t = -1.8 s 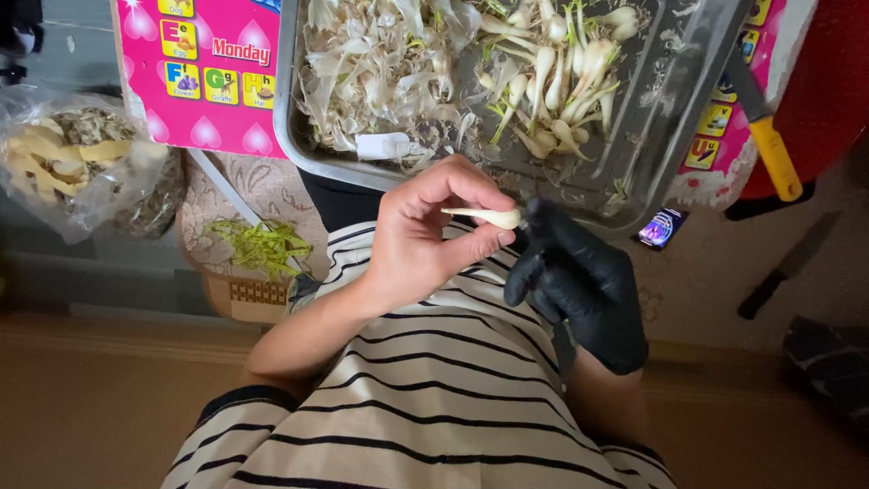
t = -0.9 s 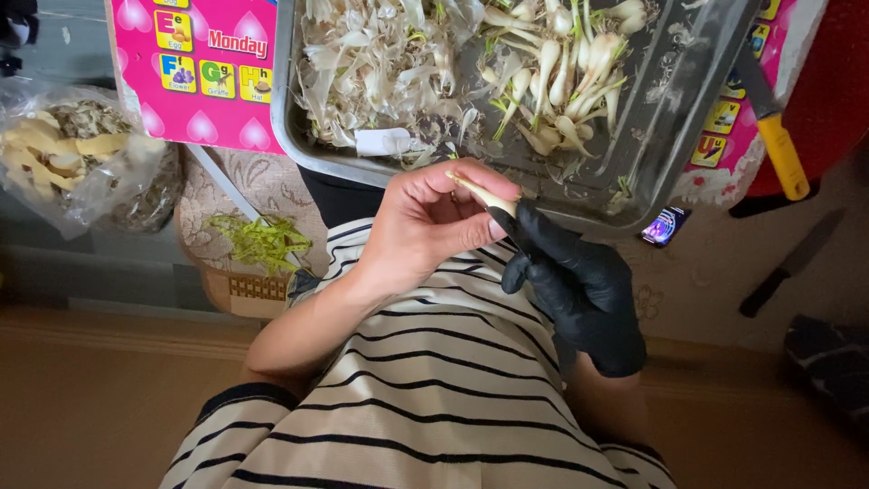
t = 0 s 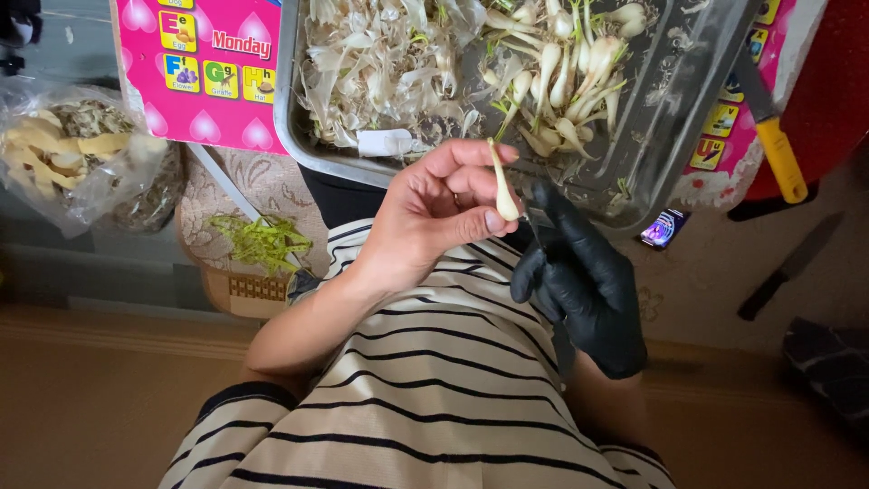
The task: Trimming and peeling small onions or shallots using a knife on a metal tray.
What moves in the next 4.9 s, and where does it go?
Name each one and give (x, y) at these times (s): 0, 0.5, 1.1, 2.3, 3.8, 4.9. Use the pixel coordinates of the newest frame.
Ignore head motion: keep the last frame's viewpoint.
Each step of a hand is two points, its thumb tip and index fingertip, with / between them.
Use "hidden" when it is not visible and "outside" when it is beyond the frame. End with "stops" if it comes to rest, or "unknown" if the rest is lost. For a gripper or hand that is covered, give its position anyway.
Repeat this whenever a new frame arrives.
small white shallot with a thin stem: (504, 196) (505, 196) (490, 220) (498, 213) (489, 204) (485, 220)
paring knife with a yellow handle: (542, 249) (527, 253) (518, 264) (520, 254) (563, 239) (513, 254)
left hand: (503, 222)/(511, 156) (498, 227)/(510, 154) (501, 226)/(478, 222) (493, 236)/(486, 197) (474, 211)/(482, 174) (492, 236)/(479, 220)
right hand: (543, 269)/(544, 190) (528, 271)/(525, 206) (515, 281)/(515, 217) (521, 276)/(515, 215) (562, 239)/(597, 170) (507, 273)/(511, 205)

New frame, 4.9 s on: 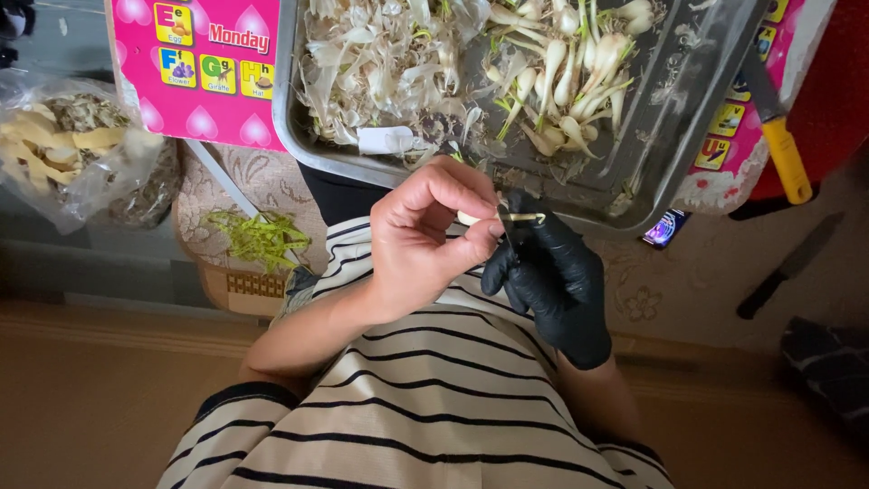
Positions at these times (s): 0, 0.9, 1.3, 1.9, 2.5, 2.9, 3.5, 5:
small white shallot with a thin stem: (489, 217) (487, 224) (485, 218) (484, 189) (494, 192) (506, 201) (511, 218) (520, 238)
paring knife with a yellow handle: (516, 253) (514, 247) (515, 240) (557, 229) (563, 232) (571, 237) (566, 250) (565, 236)
left hand: (496, 234)/(483, 218) (504, 238)/(489, 230) (505, 232)/(485, 204) (472, 181)/(499, 160) (476, 178)/(483, 174) (493, 199)/(501, 172) (497, 223)/(485, 203) (507, 239)/(510, 225)
right hand: (510, 271)/(515, 203) (509, 258)/(523, 219) (512, 249)/(525, 226) (554, 240)/(585, 156) (562, 236)/(581, 156) (569, 236)/(564, 165) (557, 263)/(561, 190) (519, 242)/(528, 277)

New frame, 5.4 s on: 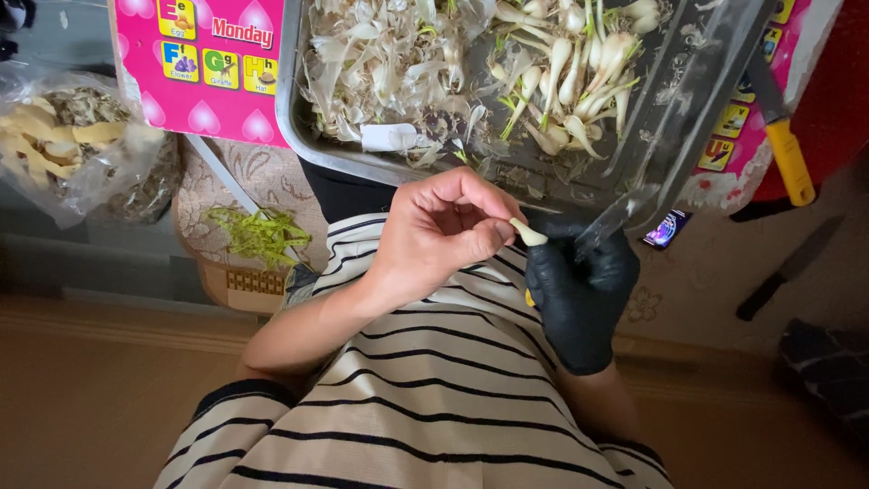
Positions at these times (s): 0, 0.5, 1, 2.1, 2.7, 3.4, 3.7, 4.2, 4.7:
paring knife with a yellow handle: (580, 249) (564, 240) (551, 237) (551, 239) (572, 250) (586, 242) (583, 246) (567, 239) (566, 230)
left hand: (511, 232)/(507, 221) (508, 234)/(499, 227) (507, 233)/(506, 230) (513, 236)/(513, 227) (510, 234)/(512, 227) (527, 241)/(525, 214) (522, 229)/(520, 224) (511, 245)/(508, 240) (538, 257)/(530, 242)
right hand: (527, 240)/(538, 250) (515, 244)/(523, 269) (535, 243)/(535, 279) (538, 240)/(512, 284) (533, 234)/(527, 253) (549, 223)/(535, 243) (536, 227)/(537, 231) (537, 245)/(519, 255) (530, 240)/(524, 242)

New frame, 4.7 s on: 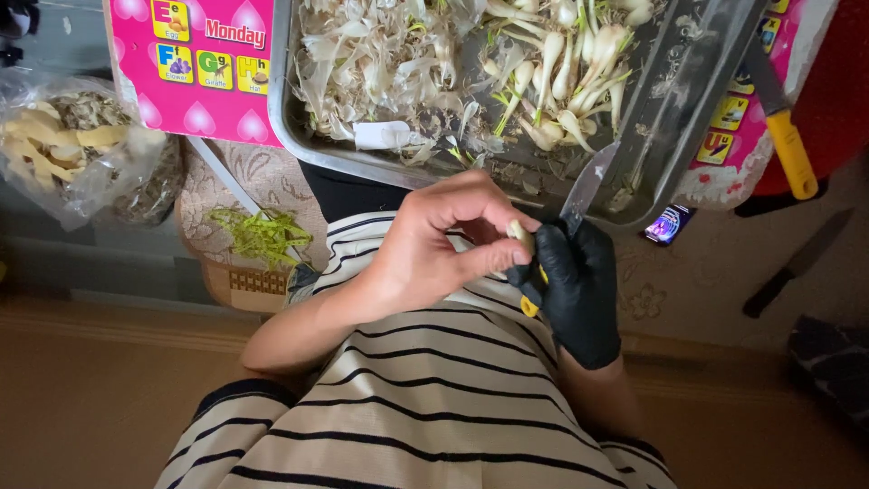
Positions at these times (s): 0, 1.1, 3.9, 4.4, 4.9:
small white shallot with a thin stem: (516, 231) (527, 255) (484, 37) (499, 49) (534, 75)
left hand: (535, 256)/(527, 240) (527, 256)/(522, 251) (455, 42)/(455, 34) (497, 70)/(502, 33) (536, 87)/(524, 89)

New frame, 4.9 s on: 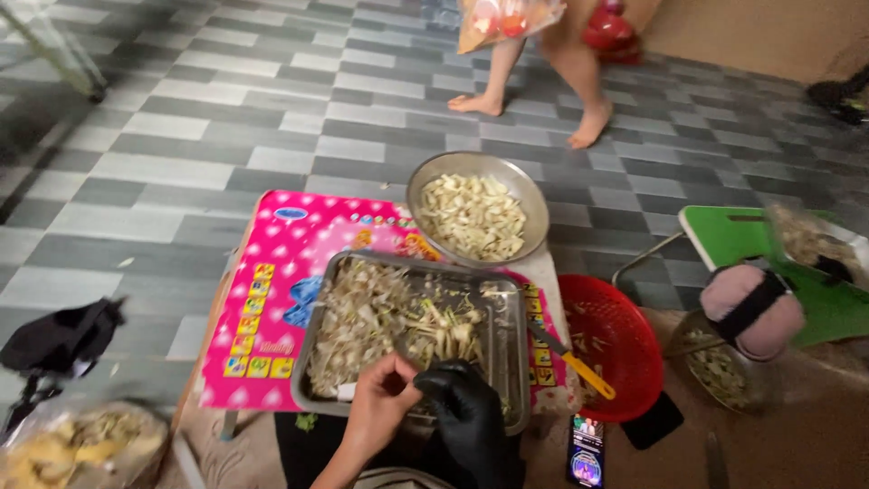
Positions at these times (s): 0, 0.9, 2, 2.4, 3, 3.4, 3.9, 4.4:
small white shallot with a thin stem: (414, 382) (443, 391) (417, 394) (416, 396) (416, 398) hidden hidden hidden
paring knife with a yellow handle: hidden (487, 404) (446, 416) (447, 423) (459, 432) (461, 422) (489, 445) (516, 468)
left hand: (421, 389)/(414, 389) (435, 404)/(435, 389) (427, 393)/(424, 383) (427, 393)/(425, 388) (427, 398)/(421, 394) (402, 291)/(404, 294) (422, 237)/(434, 224) (426, 338)/(436, 339)
right hand: (428, 399)/(423, 385) (462, 397)/(461, 385) (450, 423)/(440, 390) (452, 428)/(440, 401) (463, 426)/(451, 405) (465, 432)/(450, 407) (489, 475)/(482, 442) (503, 424)/(496, 405)

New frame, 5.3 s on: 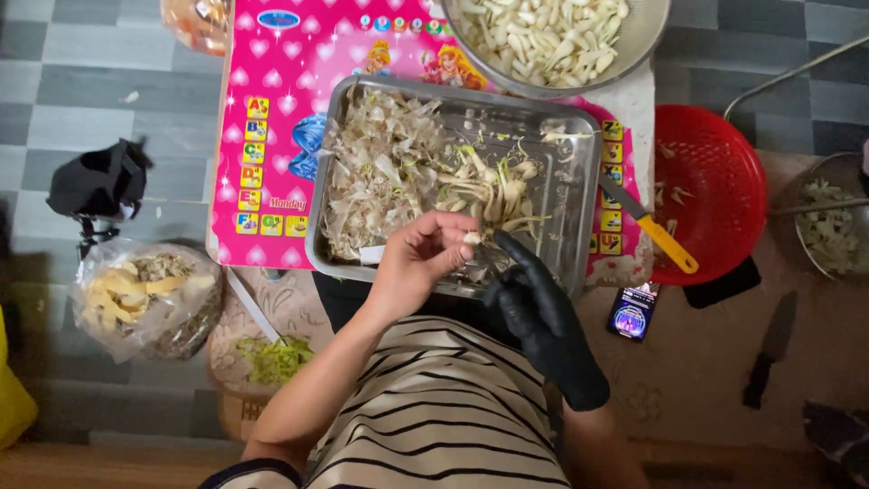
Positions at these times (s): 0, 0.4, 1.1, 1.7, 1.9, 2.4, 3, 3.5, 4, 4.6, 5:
paring knife with a yellow handle: (504, 283) (481, 290) (476, 302) (471, 295) (470, 295) (492, 293) (471, 316) (474, 314) (493, 318) (474, 317) (471, 317)
small white shallot with roots: (472, 238) (459, 266) (446, 285) (448, 279) (449, 278) (457, 279) (454, 285) (455, 285) (455, 289) (442, 288) (443, 288)
left hand: (475, 250)/(476, 223) (465, 280)/(463, 261) (451, 298)/(458, 279) (453, 293)/(456, 279) (458, 289)/(456, 284) (465, 286)/(459, 276) (452, 292)/(452, 277) (449, 292)/(449, 282) (450, 296)/(447, 287) stops
right hand: (507, 290)/(505, 234) (486, 305)/(481, 259) (478, 305)/(468, 274) (467, 305)/(467, 279) (471, 302)/(468, 278) (486, 294)/(493, 257) (467, 326)/(468, 275) (477, 321)/(470, 281) (488, 322)/(472, 289) (469, 330)/(465, 291) (469, 324)/(468, 293)

